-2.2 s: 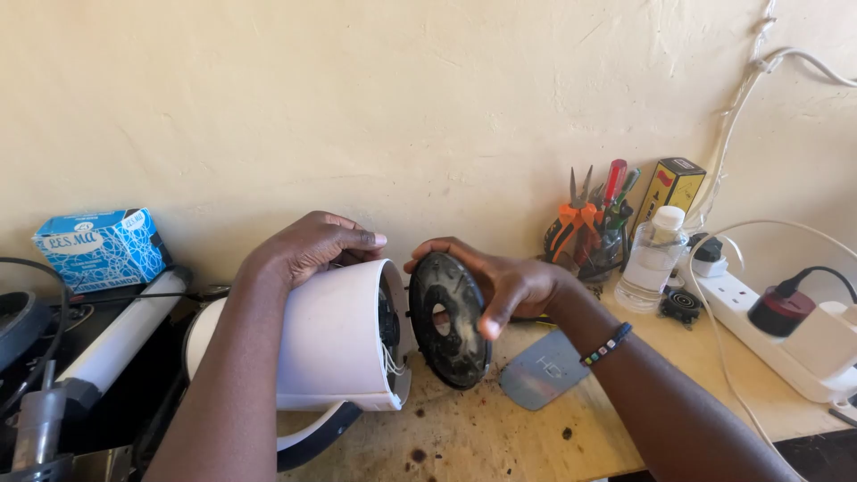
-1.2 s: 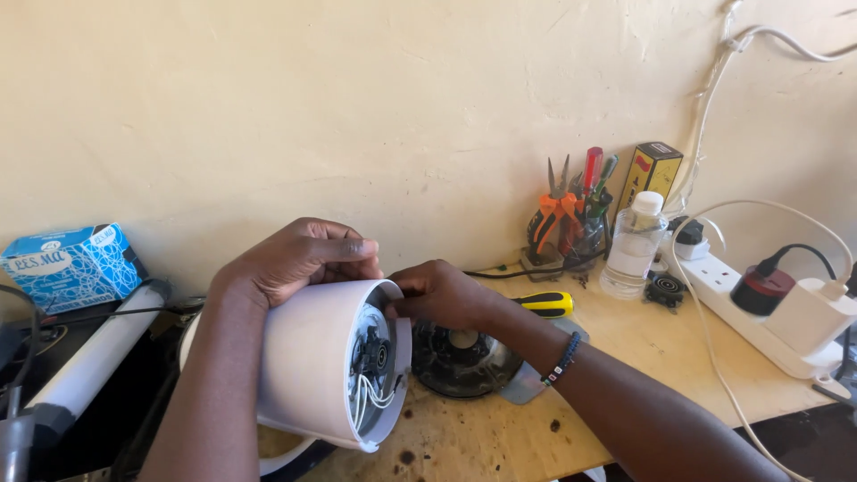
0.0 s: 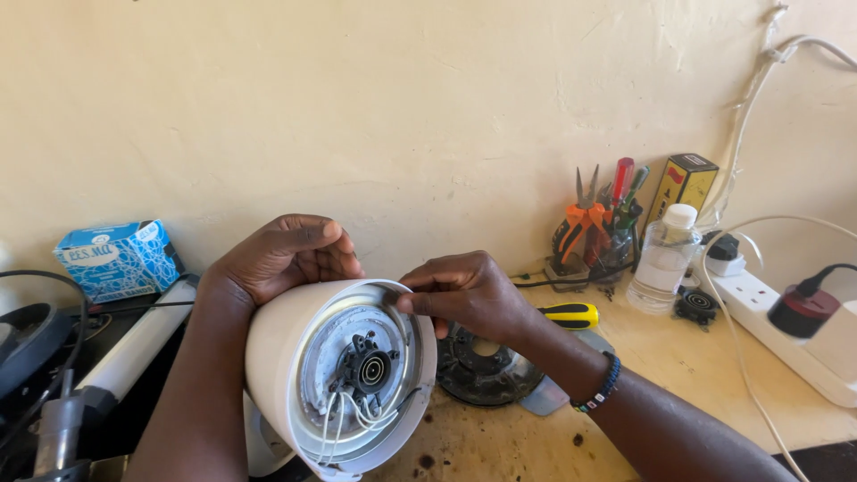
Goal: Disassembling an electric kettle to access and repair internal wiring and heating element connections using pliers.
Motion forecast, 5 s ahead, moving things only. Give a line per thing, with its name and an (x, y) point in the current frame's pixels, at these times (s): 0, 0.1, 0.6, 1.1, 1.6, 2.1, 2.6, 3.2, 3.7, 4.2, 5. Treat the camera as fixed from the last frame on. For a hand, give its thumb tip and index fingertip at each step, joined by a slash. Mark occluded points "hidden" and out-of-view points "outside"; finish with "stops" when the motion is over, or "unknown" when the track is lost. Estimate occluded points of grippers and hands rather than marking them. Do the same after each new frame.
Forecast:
white electric kettle: (337, 376) (335, 377) (343, 364) (350, 359) (362, 349) (355, 354) (366, 366) (392, 343) (367, 341) (394, 328) (369, 350)
round black kettle bottom cover: (487, 359) (487, 359) (487, 359) (487, 359) (487, 359) (499, 319) (463, 218) (383, 192) (7, 187) outside outside
left hand: (335, 231)/(351, 249) (327, 229)/(344, 248) (321, 218)/(345, 237) (331, 217)/(356, 234) (468, 279)/(440, 262) (445, 278)/(434, 265) (419, 225)/(388, 229) (341, 182)/(374, 187) (333, 179)/(356, 190) (350, 193)/(370, 205) (354, 197)/(366, 213)
right hand: (399, 304)/(389, 283) (399, 307)/(388, 287) (407, 289)/(402, 276) (412, 283)/(408, 268) (448, 284)/(436, 265) (490, 259)/(480, 259) (519, 196)/(511, 187) (451, 131)/(441, 134) (210, 129)/(207, 118) outside/(18, 286) (410, 284)/(392, 245)

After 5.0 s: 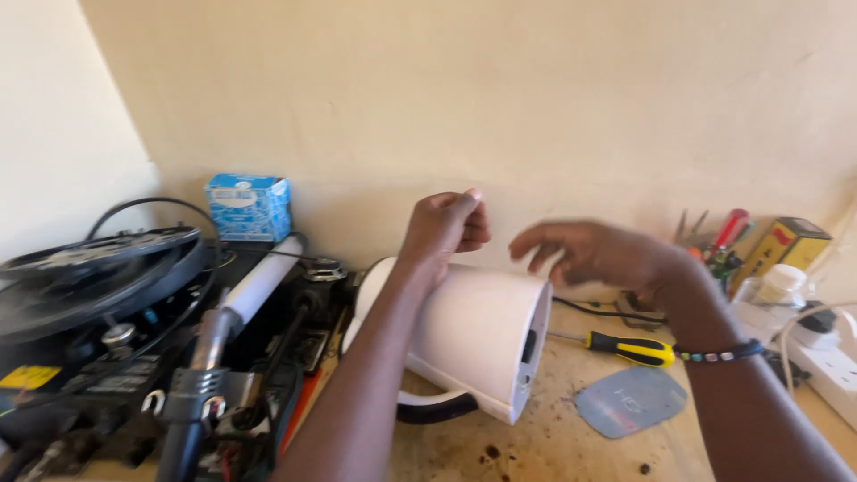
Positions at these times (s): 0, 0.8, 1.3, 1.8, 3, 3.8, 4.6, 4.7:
white electric kettle: (462, 337) (531, 295) (461, 265) (518, 275) (497, 275) stops
left hand: (479, 193)/(485, 210) (498, 176)/(507, 209) (416, 205)/(439, 220) (457, 180)/(487, 197) (468, 213)/(484, 194) (477, 205)/(491, 192) stops
right hand: (539, 283)/(509, 245) (541, 209)/(533, 196) (528, 224)/(523, 207) (574, 219)/(558, 220) (558, 262)/(557, 256) (538, 283)/(554, 286) (576, 255)/(576, 286) (577, 249)/(573, 281)

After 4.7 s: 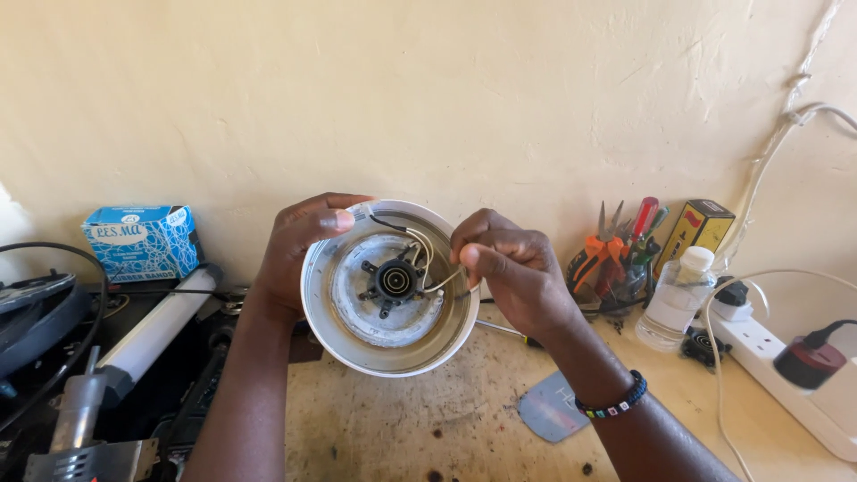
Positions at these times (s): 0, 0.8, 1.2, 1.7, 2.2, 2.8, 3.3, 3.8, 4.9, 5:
white electric kettle: (388, 288) (381, 299) (387, 300) (387, 299) (382, 301) (392, 299) (395, 295) (397, 295) (378, 305) (371, 311)
left hand: (352, 219)/(377, 201) (354, 230)/(390, 210) (365, 233)/(394, 219) (370, 233)/(395, 220) (361, 233)/(390, 213) (360, 226)/(389, 214) (367, 229)/(389, 208) (371, 229)/(394, 211) (350, 237)/(381, 218) (344, 237)/(378, 217)
right hand: (462, 256)/(465, 288) (403, 264)/(401, 260) (405, 250)/(426, 260) (411, 247)/(426, 255) (428, 261)/(403, 249) (431, 255)/(431, 259) (419, 254)/(431, 259) (430, 250)/(434, 256) (414, 265)/(416, 261) (410, 268)/(409, 263)

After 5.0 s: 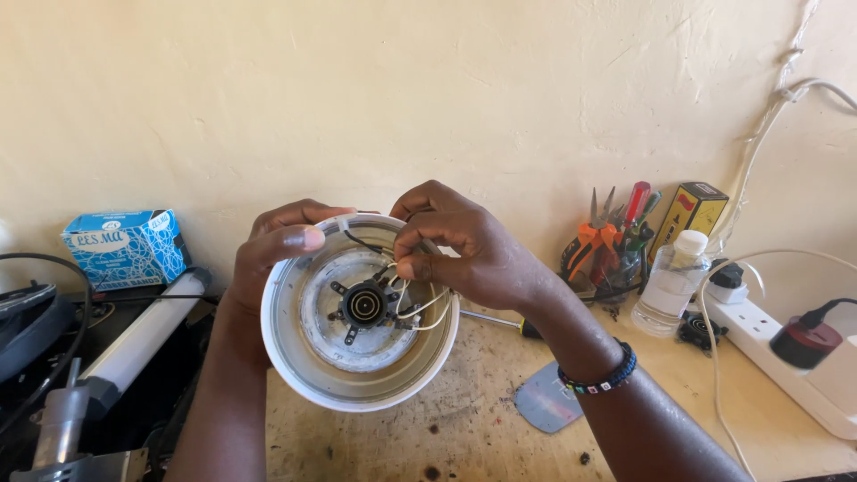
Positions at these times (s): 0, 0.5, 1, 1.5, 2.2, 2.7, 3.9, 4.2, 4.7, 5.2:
white electric kettle: (360, 312) (368, 310) (380, 295) (399, 294) (402, 295) (400, 287) (400, 292) (404, 291) (405, 292) (400, 309)
left hand: (327, 238)/(363, 215) (331, 240)/(369, 215) (342, 224)/(381, 190) (436, 258)/(428, 206) (442, 249)/(435, 209) (416, 224)/(433, 205) (412, 245)/(442, 198) (418, 250)/(449, 204) (417, 245)/(448, 200) (420, 269)/(444, 228)
right hand: (398, 266)/(397, 262) (404, 265)/(403, 262) (408, 253)/(418, 253) (425, 244)/(425, 242) (432, 234)/(433, 238) (437, 249)/(430, 239) (428, 241)/(436, 249) (435, 239)/(442, 247) (434, 237)/(441, 243) (427, 274)/(433, 264)

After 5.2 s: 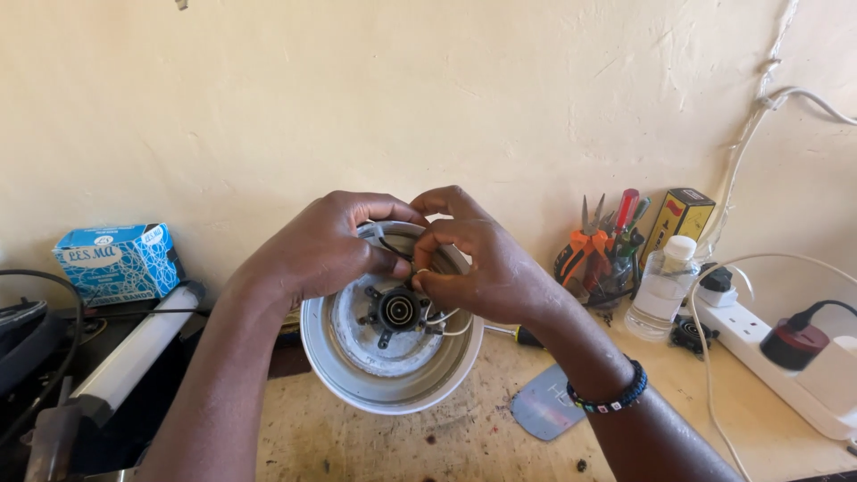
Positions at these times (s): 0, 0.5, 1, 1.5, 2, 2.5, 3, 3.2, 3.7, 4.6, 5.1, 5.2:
white electric kettle: (391, 319) (384, 326) (378, 321) (366, 321) (383, 325) (389, 315) (383, 302) (386, 302) (386, 302) (371, 327) stops
metal tweezers: hidden hidden hidden hidden hidden hidden hidden hidden hidden (568, 203) (452, 260) (451, 260)
left hand: (410, 278)/(434, 237) (403, 280)/(427, 236) (394, 271)/(415, 228) (387, 273)/(403, 227) (399, 270)/(410, 230) (397, 262)/(409, 228) (392, 238)/(406, 216) (396, 231)/(408, 215) (398, 234)/(411, 219) (392, 264)/(415, 240) stops
right hand: (417, 283)/(423, 273) (408, 276)/(407, 271) (399, 269)/(396, 264) (393, 275)/(391, 269) (407, 279)/(405, 268) (496, 212)/(485, 210) (524, 257)/(527, 268) (520, 296)/(526, 296) (611, 251)/(611, 249) (623, 177)/(620, 170) (458, 251)/(486, 234) (454, 252)/(482, 235)

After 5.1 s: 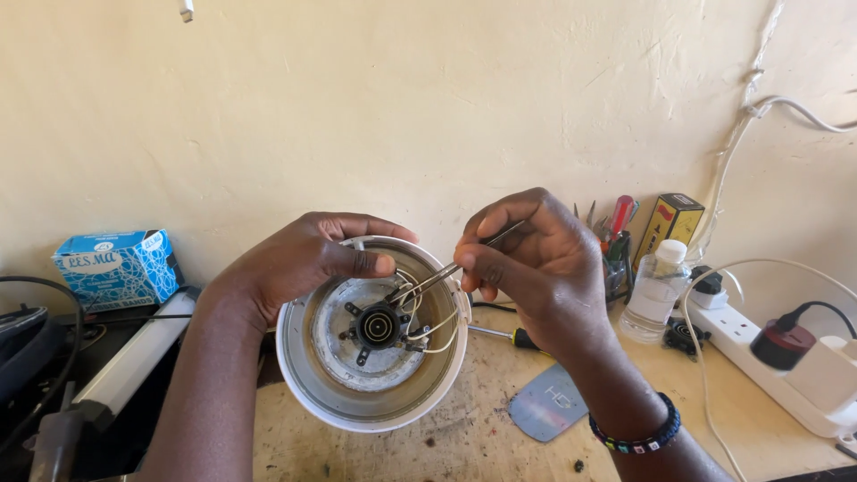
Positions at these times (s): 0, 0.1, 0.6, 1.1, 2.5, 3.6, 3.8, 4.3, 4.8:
white electric kettle: (372, 335) (372, 334) (380, 327) (409, 341) (370, 346) (371, 340) stops
metal tweezers: (455, 264) (454, 264) (459, 291) (468, 307) (462, 310) (460, 325) (458, 325) (457, 326) (450, 329)
left hand: (394, 271)/(416, 247) (393, 272)/(417, 248) (392, 256)/(410, 236) (410, 289)/(405, 253) (444, 233)/(419, 268) (436, 255)/(432, 273) stops
right hand: (461, 255)/(488, 239) (457, 256)/(484, 240) (447, 302)/(467, 296) (456, 323)/(451, 312) (467, 320)/(472, 324) (462, 329)/(461, 336) (461, 332)/(460, 334) (457, 335)/(454, 333) (451, 334)/(451, 330)

